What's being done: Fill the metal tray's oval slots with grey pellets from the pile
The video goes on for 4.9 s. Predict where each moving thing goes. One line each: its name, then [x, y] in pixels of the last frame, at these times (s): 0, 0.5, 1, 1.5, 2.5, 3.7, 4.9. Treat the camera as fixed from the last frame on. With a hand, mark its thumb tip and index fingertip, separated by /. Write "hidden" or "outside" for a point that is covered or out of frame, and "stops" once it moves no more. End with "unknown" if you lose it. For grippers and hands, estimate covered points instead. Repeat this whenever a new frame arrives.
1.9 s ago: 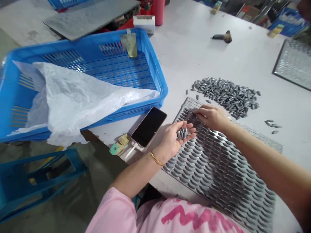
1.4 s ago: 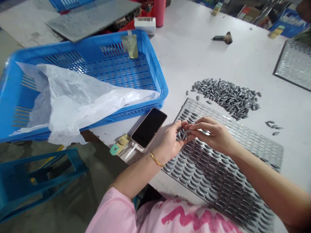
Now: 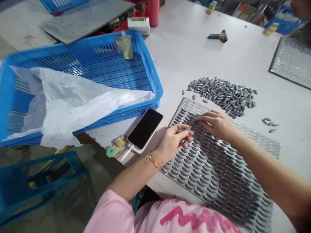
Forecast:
handful of grey pellets: [182, 138] [180, 135] [183, 141] [182, 139] [182, 137] [185, 144] [184, 141]
grey oval pellet: hidden [191, 130] [190, 132] [200, 121] [197, 117] hidden hidden
grey oval pellet: hidden hidden hidden hidden hidden [195, 131] [206, 123]
left hand: [190, 132]/[189, 129] [193, 131]/[191, 130] [193, 133]/[193, 134] [186, 131]/[187, 129] [182, 129]/[186, 127] [194, 133]/[195, 136] [187, 135]/[190, 131]
right hand: [200, 122]/[197, 122] [195, 133]/[191, 131] [196, 136]/[187, 130] [204, 125]/[198, 123] [201, 119]/[197, 119] [198, 129]/[196, 133] [209, 125]/[203, 124]

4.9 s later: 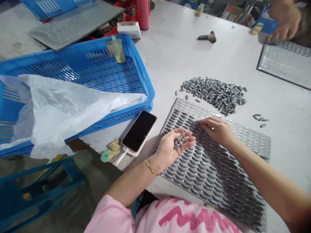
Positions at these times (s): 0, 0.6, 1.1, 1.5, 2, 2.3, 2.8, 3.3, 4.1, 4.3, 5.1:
handful of grey pellets: [178, 142] [180, 142] [181, 144] [182, 145] [184, 149] [179, 146] [179, 143] [181, 146] [180, 136] [187, 137] [196, 148]
grey oval pellet: hidden hidden [188, 134] [188, 135] [191, 134] [201, 119] [197, 119] hidden hidden hidden hidden
grey oval pellet: hidden hidden hidden hidden hidden hidden hidden [179, 137] [211, 126] [204, 123] [205, 125]
left hand: [180, 135]/[183, 131] [182, 133]/[182, 133] [188, 133]/[186, 136] [189, 134]/[191, 140] [192, 147]/[200, 139] [185, 145]/[186, 134] [181, 131]/[187, 132] [178, 128]/[189, 135] [181, 126]/[186, 127] [189, 131]/[194, 127] [205, 137]/[199, 140]
right hand: [202, 124]/[197, 124] [200, 125]/[196, 125] [194, 141]/[188, 137] [194, 142]/[188, 138] [199, 140]/[192, 136] [204, 122]/[200, 121] [202, 123]/[198, 121] [183, 139]/[178, 139] [216, 128]/[212, 128] [209, 126]/[205, 126] [208, 127]/[205, 129]

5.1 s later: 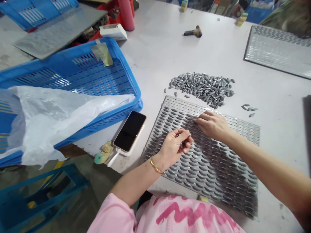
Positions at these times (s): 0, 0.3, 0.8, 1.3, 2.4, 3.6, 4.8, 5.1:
grey oval pellet: hidden hidden hidden [189, 132] [197, 118] hidden hidden hidden
grey oval pellet: hidden hidden hidden hidden hidden [194, 141] [202, 122] hidden
left hand: [191, 132]/[187, 136] [188, 131]/[185, 135] [189, 134]/[187, 133] [190, 134]/[187, 136] [184, 134]/[184, 132] [196, 140]/[193, 142] [185, 131]/[194, 131] [184, 130]/[195, 132]
right hand: [197, 123]/[196, 125] [197, 121]/[195, 121] [197, 121]/[195, 122] [191, 138]/[190, 135] [198, 119]/[199, 123] [198, 143]/[195, 142] [206, 125]/[202, 125] [194, 138]/[188, 134]

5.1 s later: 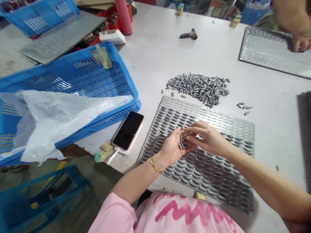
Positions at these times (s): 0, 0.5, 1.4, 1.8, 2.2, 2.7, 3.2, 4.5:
handful of grey pellets: [182, 141] [183, 144] [183, 142] [181, 143] [181, 143] [180, 142] [196, 146] hidden
grey oval pellet: hidden [192, 135] [201, 119] [199, 118] hidden hidden hidden hidden
grey oval pellet: hidden hidden hidden hidden [191, 137] [209, 125] [207, 123] hidden
left hand: [180, 128]/[190, 131] [192, 136]/[190, 138] [191, 134]/[189, 138] [190, 135]/[192, 133] [193, 139]/[194, 133] [181, 132]/[185, 130] [203, 137]/[200, 138] [217, 142]/[214, 143]
right hand: [190, 136]/[184, 132] [196, 137]/[195, 135] [204, 122]/[200, 122] [203, 121]/[200, 122] [194, 139]/[193, 140] [214, 125]/[210, 126] [211, 125]/[207, 125] [219, 146]/[211, 142]

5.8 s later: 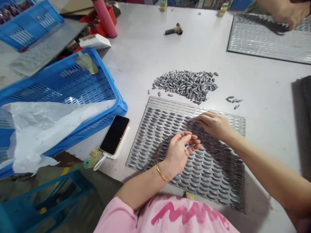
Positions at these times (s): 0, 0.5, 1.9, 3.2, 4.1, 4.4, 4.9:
handful of grey pellets: [186, 147] [186, 148] hidden [191, 143] [193, 142] [192, 142] [190, 141]
grey oval pellet: hidden hidden [208, 136] [200, 124] [204, 121] stops
left hand: [192, 136]/[190, 136] [191, 137]/[190, 136] [209, 139]/[204, 139] [186, 125]/[194, 130] [196, 134]/[196, 133] [194, 134]/[195, 133] [193, 133]/[193, 132]
right hand: [198, 120]/[195, 120] [199, 122]/[195, 122] [214, 139]/[210, 137] [208, 127]/[202, 126] [210, 122]/[204, 122] [206, 123]/[202, 123] [209, 124]/[202, 122]

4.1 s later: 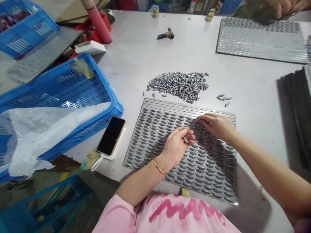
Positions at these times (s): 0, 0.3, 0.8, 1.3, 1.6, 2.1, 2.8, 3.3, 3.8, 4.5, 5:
grey oval pellet: hidden hidden hidden hidden [185, 137] [189, 139] [202, 123] hidden hidden hidden hidden
small bunch of grey pellets: hidden hidden hidden hidden hidden hidden [204, 85] [204, 85] [204, 85] [201, 84] [221, 78]
left hand: [187, 131]/[187, 130] [186, 131]/[187, 130] [185, 131]/[185, 129] [186, 130]/[188, 130] [180, 126]/[184, 128] stops
right hand: [201, 120]/[197, 120] [198, 121]/[195, 121] [201, 121]/[195, 121] [203, 121]/[194, 121] [192, 135]/[187, 130] [196, 144]/[188, 142] [208, 125]/[203, 125] [215, 118]/[209, 118] [202, 94]/[209, 77] [195, 87]/[198, 85] [213, 71]/[214, 76]

